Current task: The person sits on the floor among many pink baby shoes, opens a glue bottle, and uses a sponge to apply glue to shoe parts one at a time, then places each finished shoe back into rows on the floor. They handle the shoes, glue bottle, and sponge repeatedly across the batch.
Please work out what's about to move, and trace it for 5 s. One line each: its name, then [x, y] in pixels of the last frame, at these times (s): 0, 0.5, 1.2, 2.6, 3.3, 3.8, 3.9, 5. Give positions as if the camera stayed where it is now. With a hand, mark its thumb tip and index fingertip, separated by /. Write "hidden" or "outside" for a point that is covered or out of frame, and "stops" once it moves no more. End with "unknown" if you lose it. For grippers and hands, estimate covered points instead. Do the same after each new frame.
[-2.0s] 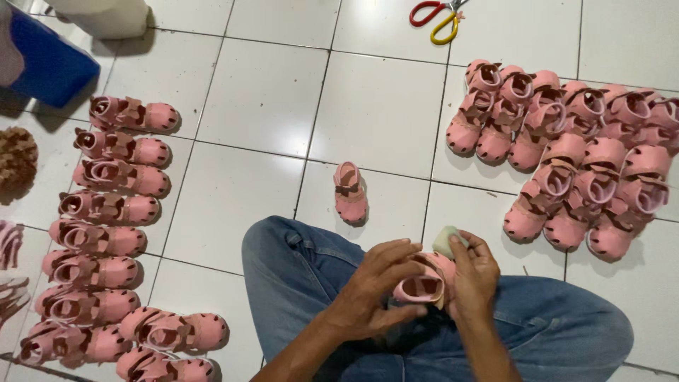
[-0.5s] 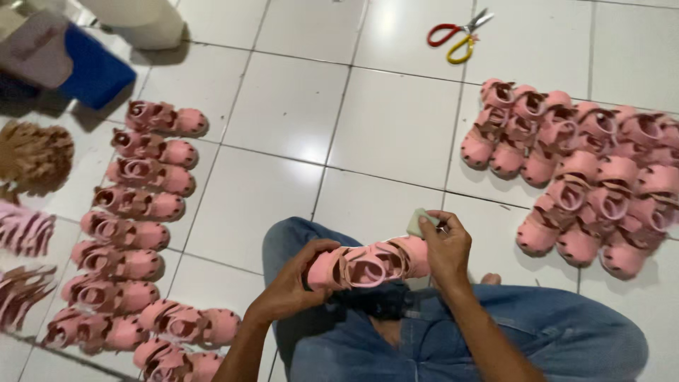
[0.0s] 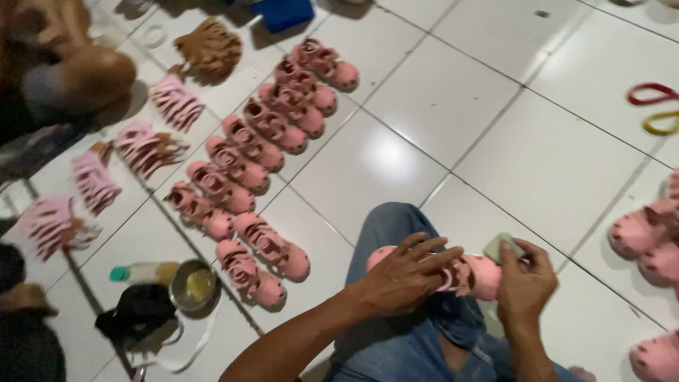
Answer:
pale green sponge: [501, 248] [516, 273] [545, 321] [615, 313] [619, 282] hidden hidden [575, 309]
pink baby shoe: [472, 277] [314, 241] [318, 245] stops
pink baby shoe: [395, 264] [287, 209] [293, 211] stops
pink baby shoe: outside outside outside outside outside [649, 355] [637, 352] [509, 225]
pink baby shoe: outside outside outside outside outside outside outside [585, 257]
left hand: [431, 288]/[438, 277] [313, 214]/[295, 220] [433, 278]/[438, 252] [586, 293]/[599, 307] [672, 245]/outside [642, 351]/[654, 333] [633, 345]/[640, 330] [492, 249]/[484, 222]

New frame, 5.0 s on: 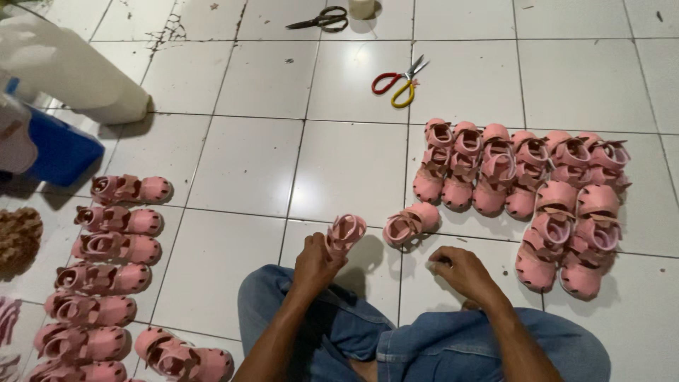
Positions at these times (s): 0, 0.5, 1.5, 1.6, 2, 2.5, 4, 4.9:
pale green sponge: [432, 265] [385, 232] [398, 299] [391, 298] [374, 304] [361, 314] [413, 263] [422, 247]
pink baby shoe: [344, 236] [375, 291] [334, 334] [331, 339] [322, 340] [322, 322] [373, 332] [363, 315]
left hand: [348, 260]/[330, 242] [381, 312]/[350, 267] [341, 322]/[346, 308] [337, 323]/[344, 309] [329, 324]/[329, 316] [322, 316]/[323, 304] [345, 302]/[385, 294] [349, 282]/[375, 285]
right hand: [430, 264]/[429, 257] [388, 233]/[389, 226] [405, 305]/[399, 283] [400, 308]/[393, 286] [378, 313]/[375, 288] [373, 330]/[360, 313] [421, 270]/[423, 258] [428, 255]/[432, 245]

